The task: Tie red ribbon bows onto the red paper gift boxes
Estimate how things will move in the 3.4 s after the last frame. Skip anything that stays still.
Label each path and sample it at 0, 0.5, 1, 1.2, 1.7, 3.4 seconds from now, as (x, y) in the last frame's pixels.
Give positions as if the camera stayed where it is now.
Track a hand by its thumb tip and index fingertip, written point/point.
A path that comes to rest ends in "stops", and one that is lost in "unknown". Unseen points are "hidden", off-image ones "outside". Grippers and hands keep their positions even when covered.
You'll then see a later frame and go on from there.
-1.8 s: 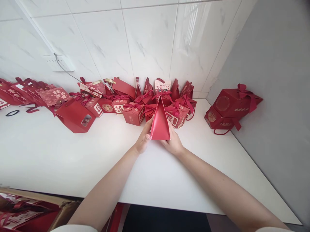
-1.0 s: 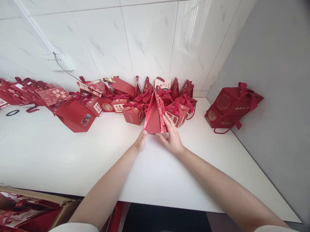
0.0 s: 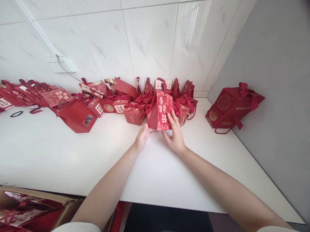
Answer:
red floral triangular gift box: (160, 113) (149, 113) (150, 114) (151, 115) (152, 115) (154, 121)
left hand: (147, 123)/(155, 117) (141, 120)/(146, 115) (137, 119)/(145, 113) (138, 119)/(144, 115) (139, 119)/(145, 115) (146, 126)/(153, 118)
right hand: (163, 130)/(168, 114) (159, 137)/(168, 116) (163, 130)/(163, 118) (162, 131)/(160, 123) (162, 130)/(159, 123) (156, 138)/(162, 119)

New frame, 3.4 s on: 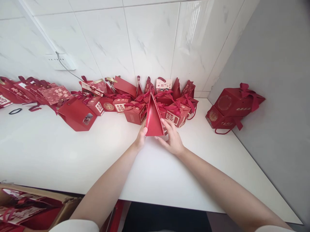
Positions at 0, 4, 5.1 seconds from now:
red floral triangular gift box: (155, 121) (153, 127) (152, 129)
left hand: (146, 126)/(153, 117) (143, 117)/(147, 120) (137, 117)/(147, 117)
right hand: (156, 138)/(162, 119) (158, 135)/(159, 145) (162, 129)/(161, 131)

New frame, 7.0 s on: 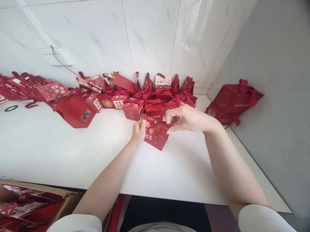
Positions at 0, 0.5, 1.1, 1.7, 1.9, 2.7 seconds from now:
left hand: (145, 119)/(146, 127) (145, 120)/(147, 127) (148, 123)/(150, 125) (149, 124)/(152, 122) (149, 122)/(154, 125) (150, 121)/(152, 120)
right hand: (167, 133)/(171, 127) (167, 113)/(164, 112) (155, 116)/(150, 118) (154, 119)/(148, 112) (156, 121)/(149, 112) (170, 122)/(161, 118)

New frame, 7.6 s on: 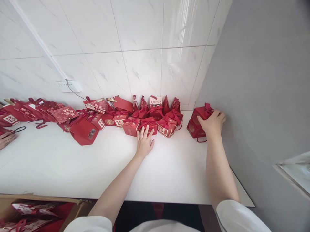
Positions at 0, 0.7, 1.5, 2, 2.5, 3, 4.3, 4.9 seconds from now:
red hexagonal gift box with ribbon bow: (202, 115) (156, 148) (156, 146) (156, 146) (153, 146) (153, 146) (150, 143) (151, 143)
left hand: (154, 140)/(154, 130) (143, 140)/(145, 132) (144, 136)/(145, 134) (150, 148)/(151, 134) (145, 135)/(147, 138) (150, 140)/(148, 143) (150, 141)/(148, 135) (152, 142)/(149, 136)
right hand: (199, 117)/(213, 111) (159, 157)/(162, 132) (176, 134)/(169, 146) (174, 138)/(169, 146) (167, 144)/(166, 149) (161, 136)/(160, 135) (148, 153)/(142, 149) (146, 152)/(142, 153)

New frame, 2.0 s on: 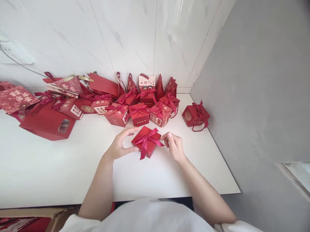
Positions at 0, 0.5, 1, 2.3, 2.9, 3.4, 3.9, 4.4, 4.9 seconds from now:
red hexagonal gift box with ribbon bow: (146, 142) (143, 141) (143, 141) (139, 137) (140, 138) (137, 139) (140, 139) (140, 139) (139, 141)
left hand: (138, 147)/(140, 128) (133, 130)/(135, 132) (139, 136)/(137, 138) (139, 136)/(135, 128) (141, 137)/(138, 129) (139, 137)/(138, 127) (141, 138)/(139, 137) (140, 138)/(139, 138) (129, 139)/(135, 130)
right hand: (168, 133)/(161, 141) (159, 140)/(158, 145) (153, 131)/(152, 130) (136, 150)/(129, 146) (133, 149)/(129, 151) (134, 159)/(134, 145) (147, 143)/(150, 150) (149, 144)/(153, 150) (158, 126)/(159, 137)

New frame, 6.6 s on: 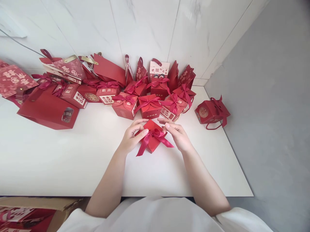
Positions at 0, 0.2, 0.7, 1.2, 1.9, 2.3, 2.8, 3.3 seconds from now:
right hand: (165, 124)/(162, 134) (167, 123)/(161, 131) (162, 126)/(161, 135) (146, 147)/(141, 146) (142, 155)/(142, 160) (161, 134)/(163, 135) (162, 142)/(163, 149) (168, 140)/(173, 148)

